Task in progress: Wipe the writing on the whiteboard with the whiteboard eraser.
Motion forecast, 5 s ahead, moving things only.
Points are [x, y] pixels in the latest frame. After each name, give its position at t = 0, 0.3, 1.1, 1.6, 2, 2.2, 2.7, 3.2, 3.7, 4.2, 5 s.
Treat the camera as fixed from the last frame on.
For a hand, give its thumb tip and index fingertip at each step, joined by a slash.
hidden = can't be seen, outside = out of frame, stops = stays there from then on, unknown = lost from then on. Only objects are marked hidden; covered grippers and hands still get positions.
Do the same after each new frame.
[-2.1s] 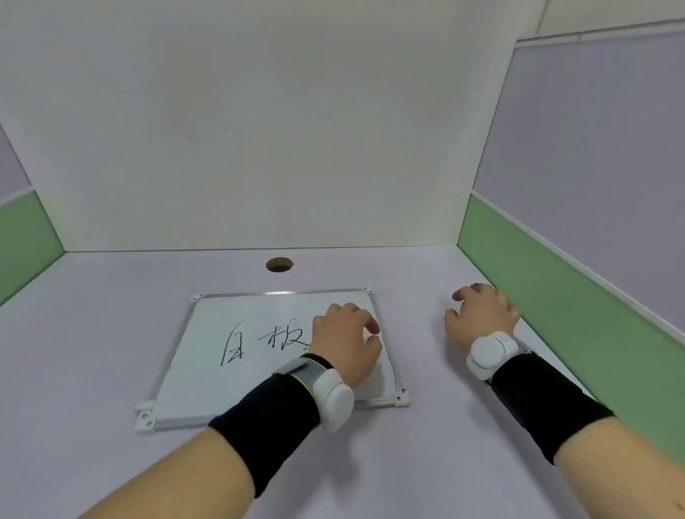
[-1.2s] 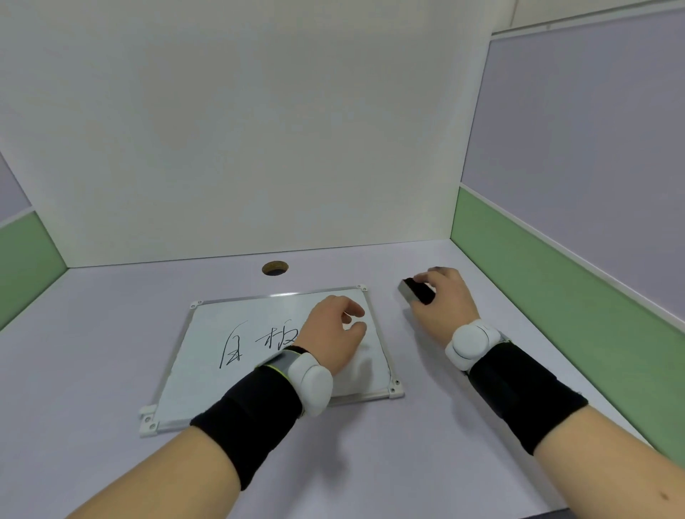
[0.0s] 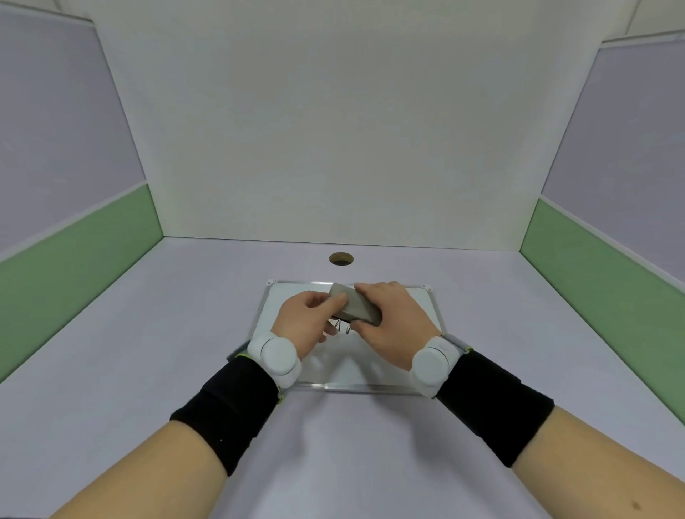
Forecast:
gray whiteboard eraser with black felt: [354, 305] [327, 318] [301, 343] [308, 306] [304, 303] [310, 286] [324, 306] [332, 342] [363, 298] [370, 304] [386, 303]
left hand: [344, 292]/[339, 300] [263, 295]/[266, 294] [260, 331]/[255, 319] [261, 330]/[256, 315] [260, 331]/[255, 315] [259, 331]/[252, 311] [254, 346]/[273, 315] [258, 344]/[272, 317] [262, 339]/[273, 315] stops
right hand: [354, 318]/[355, 284] [333, 324]/[321, 301] [306, 350]/[296, 335] [311, 313]/[310, 308] [310, 310]/[305, 304] [315, 295]/[314, 292] [331, 314]/[322, 304] [337, 354]/[324, 335] [367, 307]/[361, 299] [376, 311]/[365, 299] [391, 309]/[378, 291]

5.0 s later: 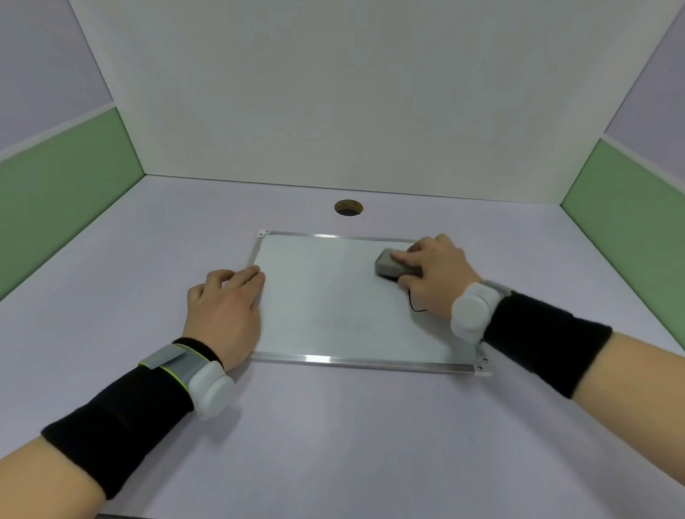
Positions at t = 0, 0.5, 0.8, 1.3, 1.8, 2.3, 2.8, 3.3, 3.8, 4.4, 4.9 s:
gray whiteboard eraser with black felt: [397, 264] [404, 251] [405, 251] [406, 305] [419, 248] [437, 320] [423, 245] [389, 244] [343, 253] [402, 306] [424, 291]
left hand: [247, 299]/[262, 271] [246, 300]/[257, 282] [369, 305]/[348, 284] [379, 312]/[352, 290] [380, 314]/[352, 287] [378, 316]/[352, 285] [380, 315]/[355, 290] [378, 316]/[353, 292] [378, 315]/[348, 287] [381, 313]/[344, 266] [409, 273]/[395, 260]
right hand: [402, 272]/[389, 249] [409, 261]/[400, 249] [410, 260]/[401, 247] [412, 319]/[396, 294] [424, 255]/[413, 233] [444, 337]/[424, 309] [434, 252]/[419, 238] [400, 255]/[385, 242] [351, 264]/[338, 246] [407, 320]/[391, 289] [438, 275]/[412, 285]

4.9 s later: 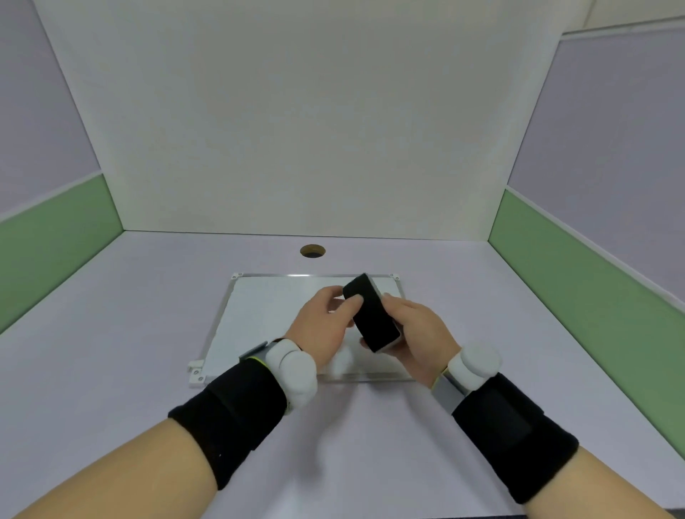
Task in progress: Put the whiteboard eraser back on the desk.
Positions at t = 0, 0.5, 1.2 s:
gray whiteboard eraser with black felt: [371, 311] [372, 316] [460, 308]
left hand: [357, 297]/[348, 288] [374, 303]/[349, 288] [359, 349]/[354, 322]
right hand: [381, 297]/[363, 307] [354, 340]/[380, 292] [460, 328]/[478, 295]

